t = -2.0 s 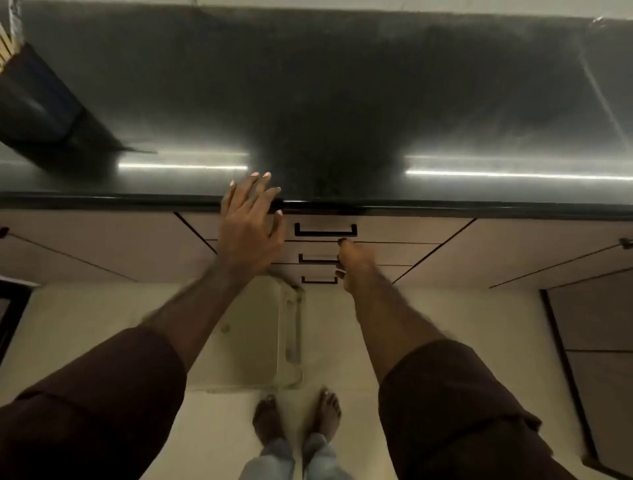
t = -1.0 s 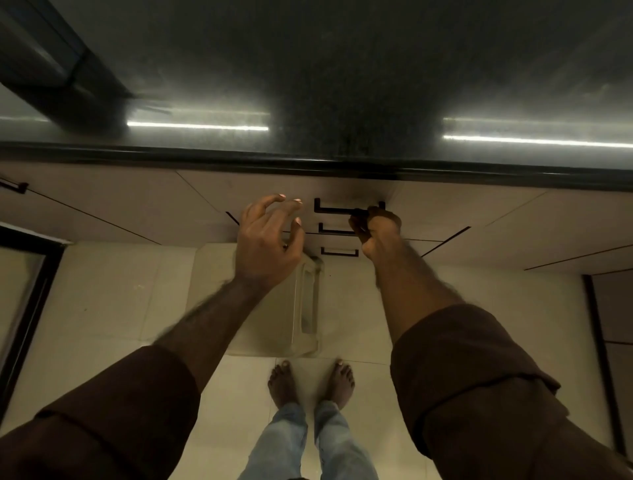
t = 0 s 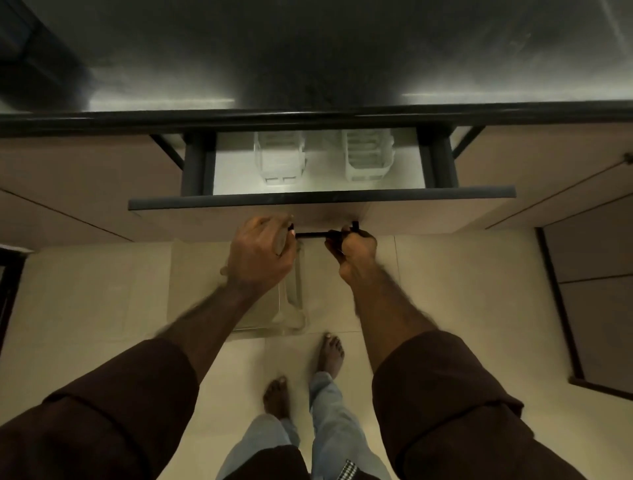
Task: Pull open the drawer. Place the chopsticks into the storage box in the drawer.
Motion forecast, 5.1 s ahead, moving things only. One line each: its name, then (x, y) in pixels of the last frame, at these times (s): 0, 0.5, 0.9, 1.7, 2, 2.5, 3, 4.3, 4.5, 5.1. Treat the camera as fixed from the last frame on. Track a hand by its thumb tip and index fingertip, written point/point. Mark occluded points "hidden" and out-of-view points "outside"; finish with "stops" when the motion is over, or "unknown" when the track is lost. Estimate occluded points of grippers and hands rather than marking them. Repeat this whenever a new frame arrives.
top drawer with black handle: (321, 183) (324, 204) (325, 219) (325, 223) (340, 206) stops
left hand: (293, 236)/(289, 221) (252, 321)/(248, 315) (264, 349)/(260, 342) (274, 367)/(268, 353) (266, 371)/(258, 345) (125, 381)/(125, 345) outside outside outside outside
right hand: (339, 235)/(340, 230) (347, 295)/(346, 289) (349, 327)/(348, 320) (351, 338)/(356, 341) (343, 348)/(355, 350) (188, 342)/(219, 327) outside outside outside outside

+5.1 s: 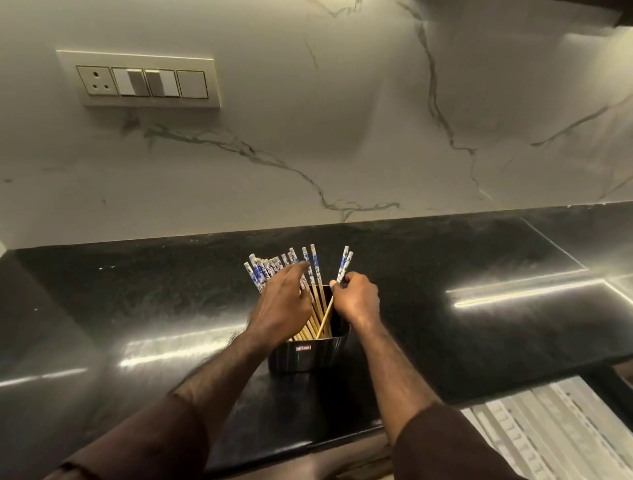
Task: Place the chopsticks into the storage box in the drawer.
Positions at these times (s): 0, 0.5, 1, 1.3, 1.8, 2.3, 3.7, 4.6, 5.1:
bunch of blue-patterned wooden chopsticks: hidden (322, 293) (314, 296) (318, 286) (320, 259) (316, 254) outside (554, 466) (524, 456)
left hand: (305, 287)/(306, 255) (300, 277)/(303, 256) (306, 273)/(303, 259) (317, 256)/(301, 237) (331, 213)/(335, 214) (324, 217)/(330, 217) outside (572, 456)/(570, 456) (544, 450)/(536, 442)
right hand: (334, 281)/(337, 282) (321, 270)/(318, 269) (307, 275)/(307, 280) (316, 265)/(309, 264) (324, 267)/(315, 262) (336, 297)/(322, 291) outside outside outside

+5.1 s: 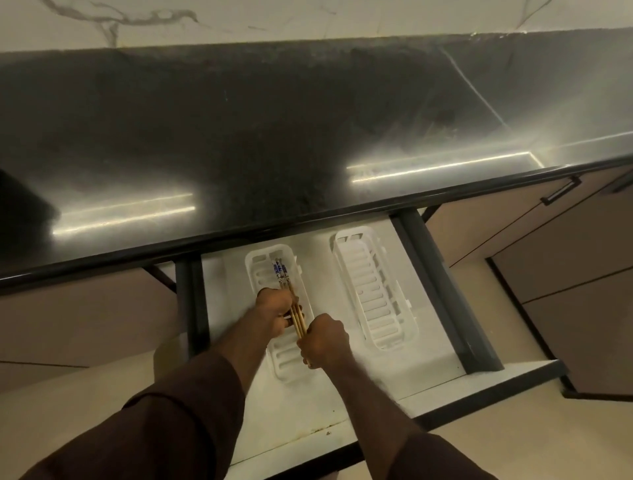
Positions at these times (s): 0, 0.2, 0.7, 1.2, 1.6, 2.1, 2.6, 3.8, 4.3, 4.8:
left hand: (295, 302)/(298, 296) (297, 304)/(299, 298) (300, 309)/(301, 304) (294, 301)/(297, 304) (288, 307)/(295, 302) (73, 262)/(89, 262) outside outside outside outside
right hand: (301, 342)/(306, 341) (306, 340)/(309, 334) (314, 327)/(311, 326) (316, 329)/(314, 323) (310, 319)/(306, 308) (114, 263)/(124, 269) outside outside outside outside

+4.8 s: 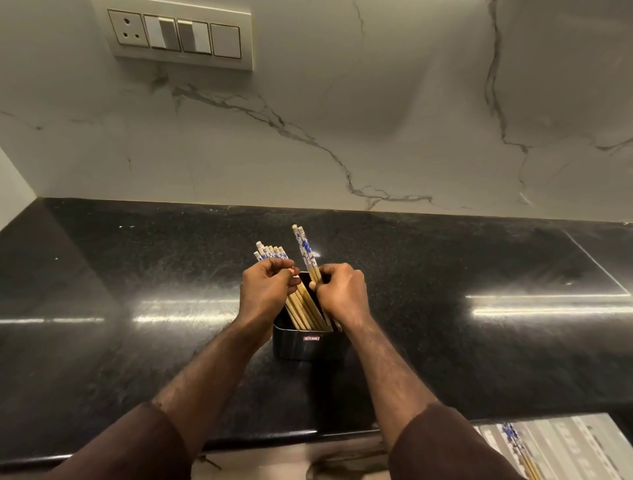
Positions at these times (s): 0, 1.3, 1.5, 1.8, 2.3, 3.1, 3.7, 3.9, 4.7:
bunch of blue-patterned wooden chopsticks: (315, 277) (546, 374) outside outside outside outside outside outside outside
left hand: (290, 270)/(294, 264) (510, 303)/(502, 293) outside/(616, 378) outside outside outside outside/(564, 479) (550, 473)/(561, 477) (539, 459)/(559, 471)
right hand: (311, 282)/(312, 272) (533, 425)/(502, 413) outside outside outside outside outside outside outside

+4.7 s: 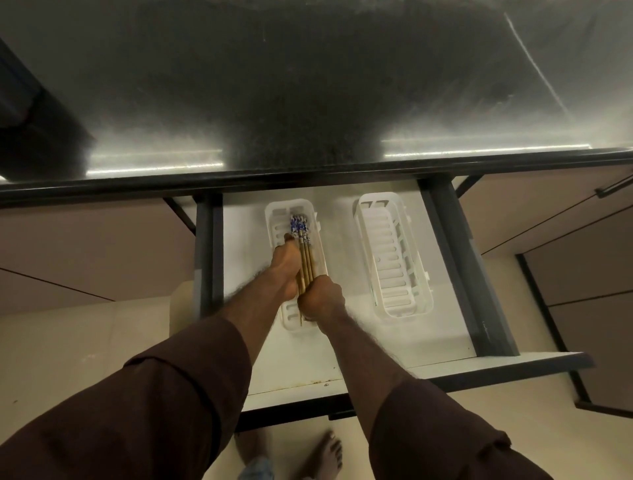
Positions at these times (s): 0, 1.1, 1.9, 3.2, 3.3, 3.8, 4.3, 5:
left hand: (291, 236)/(315, 248) (290, 232)/(316, 252) (3, 137)/(49, 159) outside outside outside outside outside
right hand: (302, 299)/(309, 291) (305, 299)/(304, 294) (90, 203)/(107, 184) outside outside outside outside outside

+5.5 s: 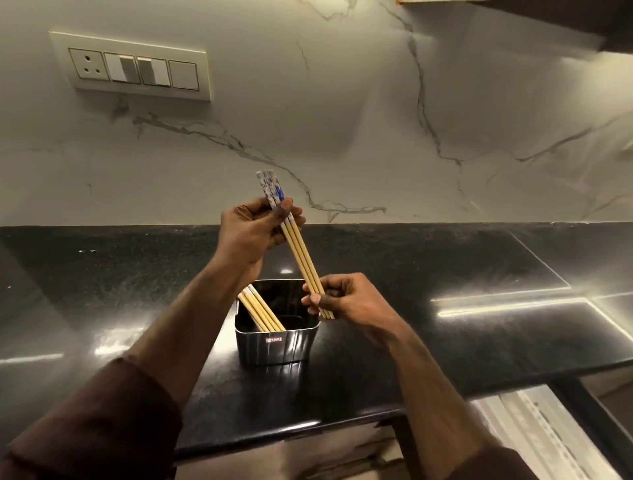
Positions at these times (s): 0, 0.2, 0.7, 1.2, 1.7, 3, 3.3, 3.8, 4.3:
bunch of blue-patterned wooden chopsticks: (296, 245) (325, 245) (533, 368) outside outside (509, 471) (502, 469) (493, 468) (499, 471)
left hand: (286, 206)/(290, 203) (316, 205)/(319, 205) (546, 348)/(539, 339) outside outside/(587, 477) (520, 475)/(521, 466) (514, 472)/(507, 462) (506, 471)/(507, 461) (512, 475)/(522, 469)
right hand: (314, 299)/(307, 288) (351, 318)/(340, 312) (556, 458)/(529, 446) outside outside outside outside outside outside

